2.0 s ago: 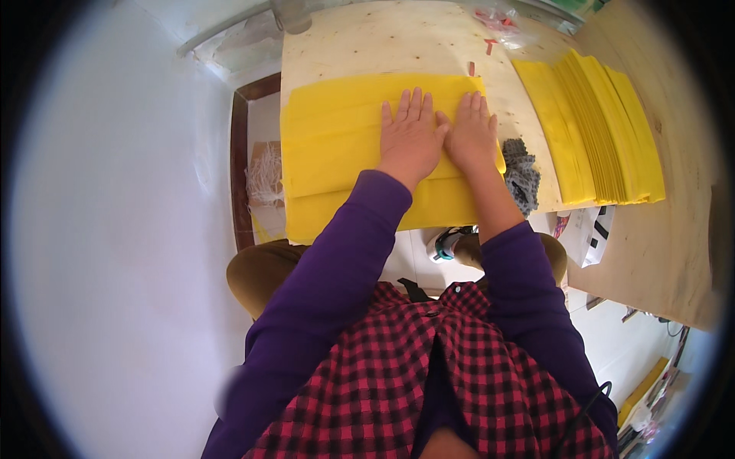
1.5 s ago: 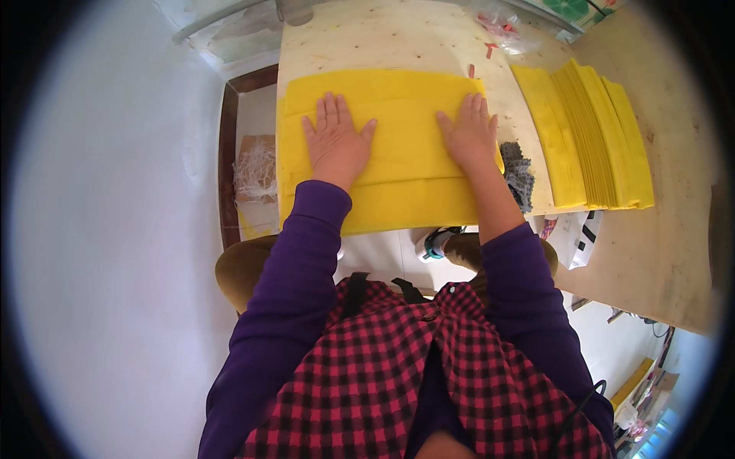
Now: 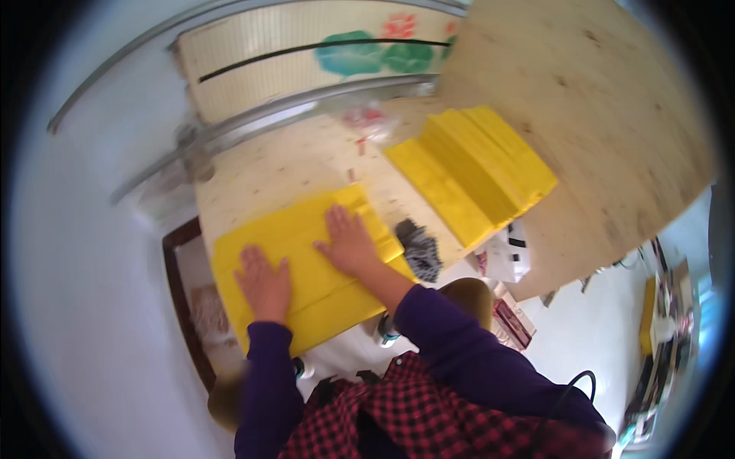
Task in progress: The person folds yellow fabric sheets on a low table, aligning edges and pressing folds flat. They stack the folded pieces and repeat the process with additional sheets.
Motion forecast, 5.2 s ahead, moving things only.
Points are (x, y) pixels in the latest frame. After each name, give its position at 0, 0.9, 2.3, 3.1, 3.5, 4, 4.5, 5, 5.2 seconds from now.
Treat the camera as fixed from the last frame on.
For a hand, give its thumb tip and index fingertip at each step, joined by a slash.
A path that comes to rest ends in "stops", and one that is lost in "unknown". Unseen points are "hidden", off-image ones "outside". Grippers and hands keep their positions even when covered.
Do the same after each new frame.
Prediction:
bundle of folded yellow fabric sheets: (304, 250) (304, 250) (303, 260) (269, 220) (306, 220) (296, 193) (305, 187) (385, 222) (403, 217)
left hand: (282, 262)/(252, 248) (255, 263)/(223, 255) (265, 264)/(226, 257) (253, 280)/(194, 263) (236, 204)/(236, 174) (300, 235)/(294, 213) (300, 207)/(291, 181) (355, 200)/(343, 178) (381, 193)/(371, 178)

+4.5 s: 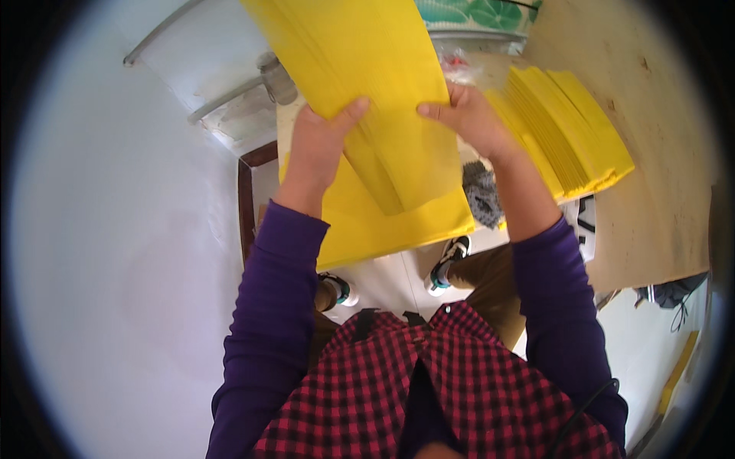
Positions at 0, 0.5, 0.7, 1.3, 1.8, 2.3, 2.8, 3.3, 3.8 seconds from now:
bundle of folded yellow fabric sheets: (373, 90) (455, 142) (475, 145) (522, 147) (522, 159) (522, 154) (526, 153) (520, 159) (516, 152)
left hand: (364, 99)/(360, 81) (421, 114)/(414, 97) (449, 117)/(443, 106) (501, 115)/(499, 112) (500, 128)/(497, 126) (493, 125)/(471, 108) (522, 139)/(534, 135) (519, 148)/(524, 143) (521, 149)/(523, 143)
right hand: (418, 109)/(410, 101) (492, 177)/(485, 169) (516, 200)/(507, 194) (557, 192)/(559, 188) (554, 199)/(554, 193) (552, 205)/(554, 198) (552, 206)/(558, 199) (556, 208)/(565, 200) (520, 162)/(530, 149)

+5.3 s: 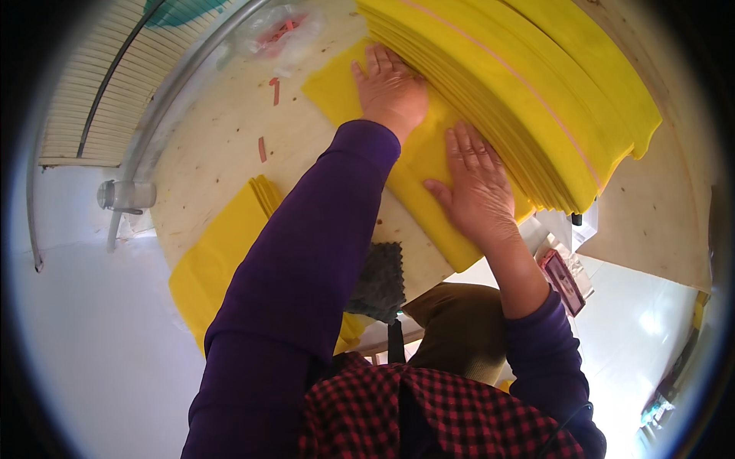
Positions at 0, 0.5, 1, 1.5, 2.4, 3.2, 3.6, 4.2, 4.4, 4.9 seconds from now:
stack of flat yellow fabric sheets: (227, 255) (227, 255) (227, 255) (227, 255) (227, 255) (246, 297) (245, 292) (245, 293) (246, 291) (237, 311)
left hand: (420, 74)/(387, 45) (415, 74)/(384, 48) (414, 72)/(381, 44) (383, 52)/(370, 30) (211, 374)/(213, 361) (218, 357)/(225, 342) (210, 345)/(226, 330) (215, 342)/(225, 326) (220, 341)/(227, 327) (218, 347)/(222, 334)
right hand: (430, 180)/(455, 130) (430, 182)/(456, 131) (444, 201)/(466, 146) (469, 224)/(492, 172) (344, 302)/(348, 272) (363, 277)/(383, 262) (358, 274)/(383, 265) (362, 276)/(384, 264) (368, 276)/(385, 262) (341, 302)/(364, 280)

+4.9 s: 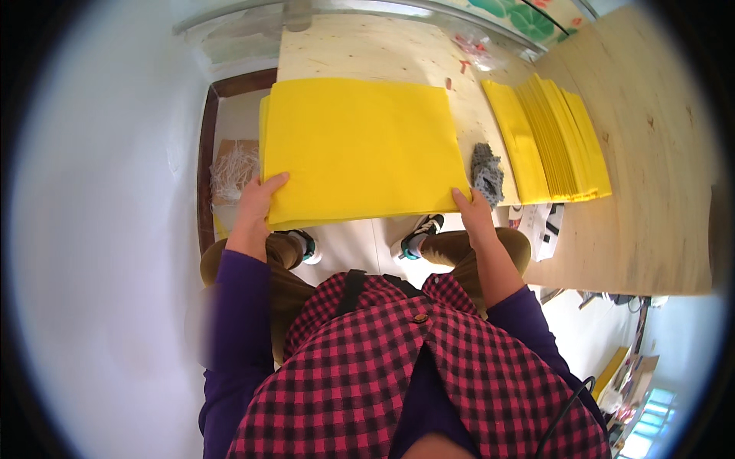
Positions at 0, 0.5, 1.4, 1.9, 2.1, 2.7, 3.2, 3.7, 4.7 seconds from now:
grey cloth rag: (487, 173) (483, 164) (481, 153) stops
left hand: (286, 174)/(286, 170) (270, 179)/(275, 172) (260, 122)/(274, 122) (261, 121)/(274, 118) (245, 135)/(242, 130) (296, 175)/(295, 168) (295, 134)/(295, 126) (298, 124)/(301, 113) (304, 114)/(312, 103)
right hand: (454, 191)/(461, 191) (476, 181)/(485, 166) (449, 160)/(458, 147) (455, 168)/(462, 151) (469, 169)/(474, 151) (454, 180)/(451, 167) (433, 132)/(430, 121) (434, 134)/(433, 123) (439, 149)/(439, 137)

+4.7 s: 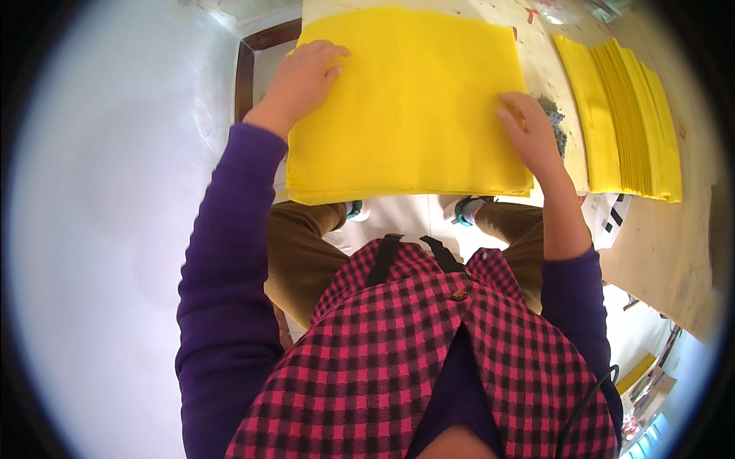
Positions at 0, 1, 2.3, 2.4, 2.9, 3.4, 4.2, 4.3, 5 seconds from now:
left hand: (333, 69)/(343, 55) (274, 94)/(282, 78) (326, 136)/(336, 117) (335, 150)/(345, 123) (344, 159)/(354, 129) (331, 151)/(337, 122) (289, 134)/(283, 111) (284, 135)/(279, 114) (297, 141)/(294, 117)
right hand: (502, 113)/(503, 98) (523, 141)/(524, 122) (525, 141)/(530, 122) (533, 161)/(538, 143) (535, 178)/(541, 156) (533, 167)/(539, 144) (522, 176)/(530, 150) stops

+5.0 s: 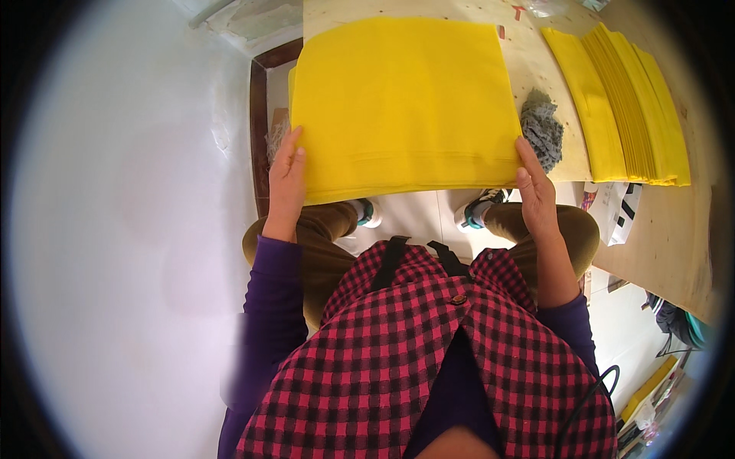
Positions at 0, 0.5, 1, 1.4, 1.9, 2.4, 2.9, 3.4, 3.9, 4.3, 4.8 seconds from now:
left hand: (302, 149)/(299, 127) (347, 159)/(342, 128) (355, 160)/(352, 128) unknown
right hand: (519, 167)/(520, 144) (499, 164)/(504, 133) (497, 153)/(504, 125) (497, 135)/(500, 119) (521, 139)/(521, 123) (533, 132)/(539, 127) (555, 158)/(555, 151) (536, 176)/(528, 151) (531, 163)/(537, 145) (540, 179)/(539, 176) (545, 184)/(544, 183)

